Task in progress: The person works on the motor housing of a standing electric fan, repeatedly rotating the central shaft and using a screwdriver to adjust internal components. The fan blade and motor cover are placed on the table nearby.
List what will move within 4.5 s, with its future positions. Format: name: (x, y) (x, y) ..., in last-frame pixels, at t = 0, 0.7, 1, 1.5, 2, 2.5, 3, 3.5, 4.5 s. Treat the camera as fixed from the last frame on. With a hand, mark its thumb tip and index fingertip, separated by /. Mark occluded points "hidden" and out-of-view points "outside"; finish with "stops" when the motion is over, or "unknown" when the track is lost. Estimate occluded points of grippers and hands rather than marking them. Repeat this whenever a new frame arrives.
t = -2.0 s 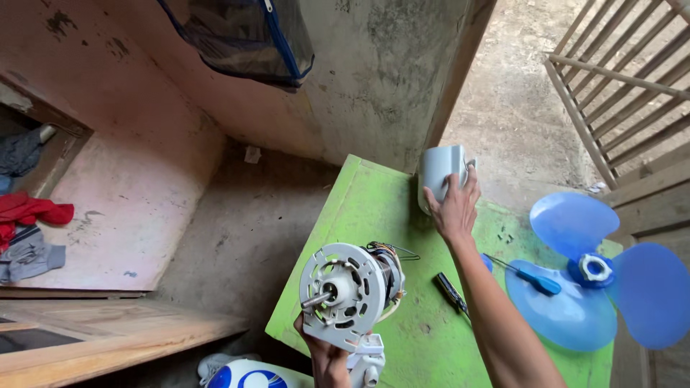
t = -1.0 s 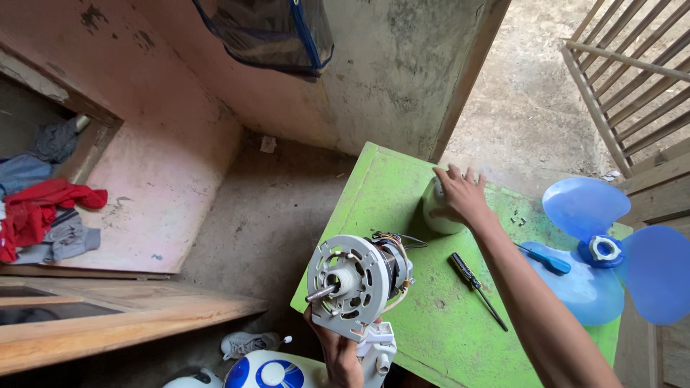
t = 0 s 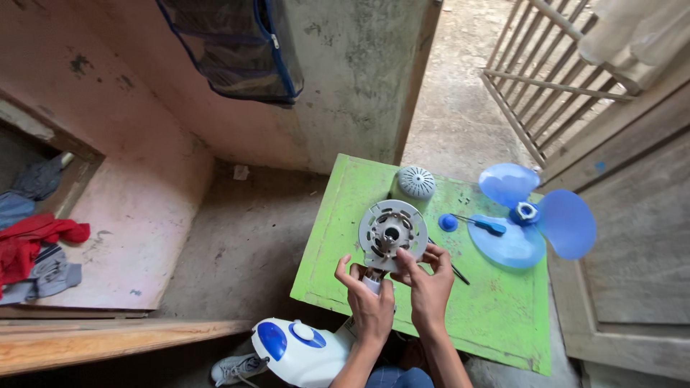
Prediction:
white electric fan body with exposed motor: (388, 248) (402, 249) (403, 242) (413, 238) (435, 249) (431, 281) (434, 286) (478, 294) (487, 294)
left hand: (385, 279)/(349, 255) (403, 275)/(371, 247) (403, 269)/(368, 243) (412, 272)/(377, 248) (403, 248)/(359, 209) (425, 264)/(412, 256) (388, 243)/(390, 229) (431, 248)/(457, 259) (455, 264)/(474, 279)
right hand: (401, 252)/(417, 243) (413, 258)/(435, 252) (397, 255)/(389, 250) (406, 247)/(404, 239) (429, 258)/(425, 243) (430, 291)/(423, 274) (450, 288)/(430, 285) (502, 297)/(467, 294) (523, 311)/(485, 296)

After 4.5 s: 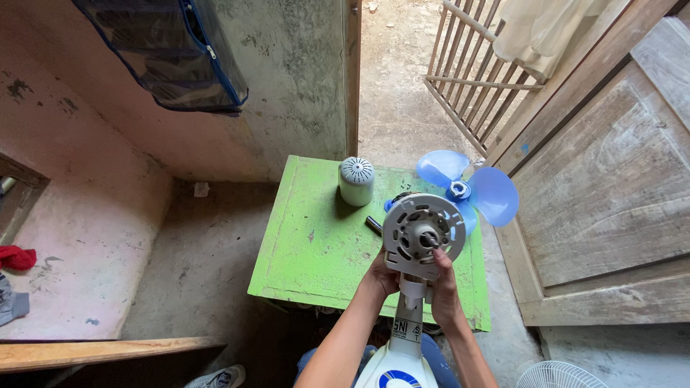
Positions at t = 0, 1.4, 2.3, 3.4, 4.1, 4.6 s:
white electric fan body with exposed motor: (420, 250) (413, 243) (410, 244) (401, 249) (413, 249) (419, 249)
left hand: (396, 232)/(414, 243) (409, 237)/(425, 247) (399, 235)/(421, 246) (399, 232)/(421, 235) (397, 210)/(396, 204) (400, 205)/(396, 206)
right hand: (439, 252)/(414, 249) (440, 239)/(447, 233) (430, 250)/(453, 230) (408, 212)/(417, 198) (420, 212)/(427, 202) (435, 224)/(437, 192)

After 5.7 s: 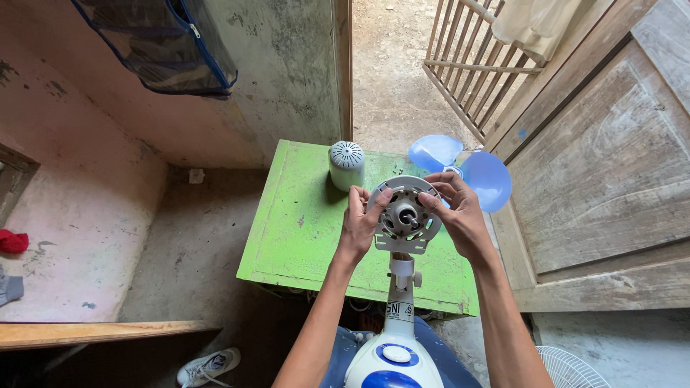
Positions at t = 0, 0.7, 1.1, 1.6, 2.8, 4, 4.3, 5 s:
white electric fan body with exposed motor: (404, 231) (404, 230) (403, 232) (402, 231) (396, 231) (395, 231) (396, 232) (389, 236)
left hand: (387, 192)/(372, 202) (384, 193)/(376, 207) (388, 197)/(375, 203) (388, 195)/(370, 203) (387, 203)/(359, 198) (392, 212)/(360, 197) (394, 214)/(359, 194) (386, 217)/(351, 201)
right hand: (420, 197)/(425, 182) (421, 194)/(424, 184) (420, 196)/(424, 184) (420, 195)/(421, 183) (412, 203)/(412, 179) (404, 217)/(412, 175) (407, 213)/(413, 178) (426, 189)/(416, 182)

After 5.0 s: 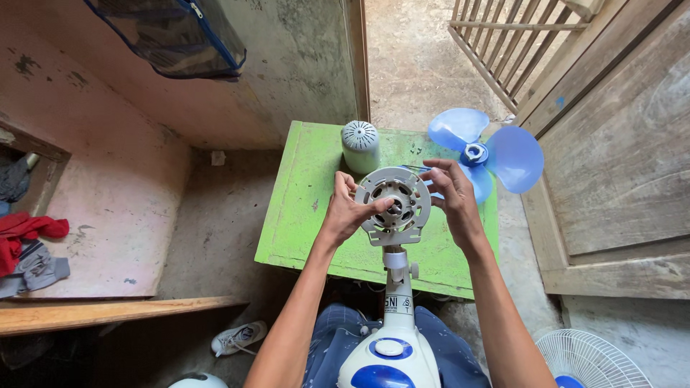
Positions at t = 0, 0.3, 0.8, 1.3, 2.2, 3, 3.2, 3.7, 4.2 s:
white electric fan body with exposed motor: (394, 222) (388, 219) (383, 216) (381, 214) (386, 215) (363, 207) (363, 199) (358, 185) (352, 181)
left hand: (390, 202)/(355, 185) (384, 201)/(349, 185) (378, 197)/(347, 186) (371, 196)/(347, 187) (380, 205)/(355, 187) (354, 199)/(334, 185) (356, 191)/(336, 177) (351, 176)/(330, 168) (345, 173)/(323, 170)
right hand: (433, 173)/(425, 164) (404, 195)/(406, 180) (398, 194)/(395, 177) (389, 195)/(390, 177) (413, 173)/(398, 177) (444, 178)/(448, 174) (440, 169)/(445, 164) (428, 155)/(424, 147) (417, 156)/(415, 146)

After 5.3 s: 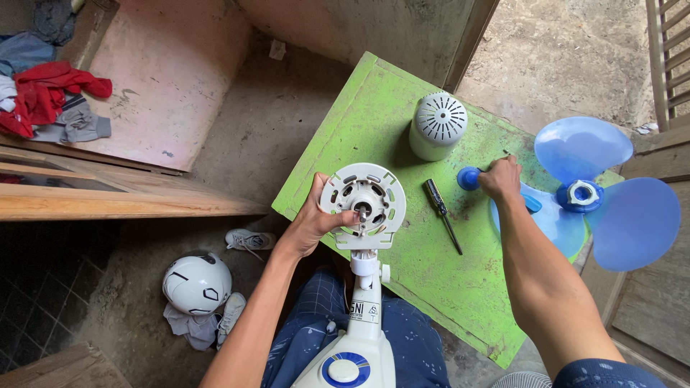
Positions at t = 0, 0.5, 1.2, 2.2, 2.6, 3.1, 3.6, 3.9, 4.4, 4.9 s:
white electric fan body with exposed motor: (364, 223) (361, 230) (354, 220) (383, 277) (377, 284) (378, 285) (383, 283) (385, 284) (381, 281) (365, 268)
left hand: (354, 221)/(340, 189) (350, 227)/(339, 195) (345, 217)/(333, 182) (382, 282)/(376, 221) (376, 291)/(371, 227) (377, 294)/(371, 229) (384, 289)/(374, 231) (384, 290)/(375, 232) (381, 288)/(373, 230) (363, 269)/(351, 221)
right hand: (485, 178)/(488, 174) (495, 167)/(493, 162) (496, 169)/(502, 158) (415, 289)/(436, 282) (398, 293)/(419, 296) (402, 299)/(424, 295) (420, 296)/(425, 286) (412, 289)/(453, 254) (420, 281)/(433, 237) (453, 239)/(467, 232)

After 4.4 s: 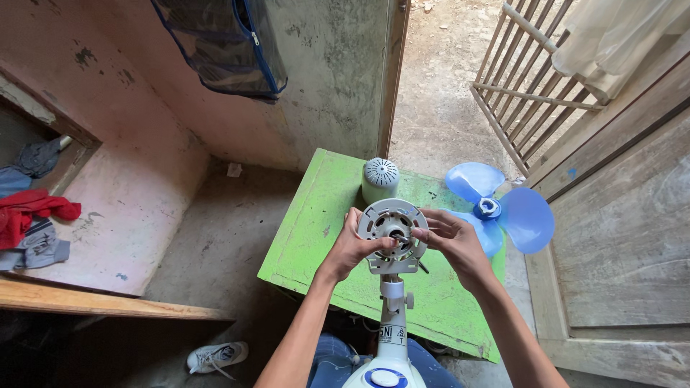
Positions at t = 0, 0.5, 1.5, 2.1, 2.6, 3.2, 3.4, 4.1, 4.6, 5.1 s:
white electric fan body with exposed motor: (392, 250) (378, 247) (319, 234) (376, 242) (393, 251) (397, 252) stops
black and yellow screwdriver: (423, 266) (423, 266) (402, 225) (485, 221) (507, 276) (510, 274) (445, 288) (429, 278) (458, 265) (439, 251)
left hand: (395, 244)/(375, 222) (379, 241)/(358, 222) (314, 229)/(294, 222) (377, 233)/(353, 218) (399, 243)/(375, 224) (403, 246)/(385, 223) (404, 244)/(386, 224) stops
right hand: (418, 231)/(415, 212) (426, 247)/(434, 244) (401, 230)/(407, 216) (509, 212)/(504, 209) (529, 277)/(544, 273) (540, 281)/(527, 285) (468, 292)/(454, 286) (439, 263)/(442, 270) (454, 253)/(456, 253) (440, 260)/(432, 231)

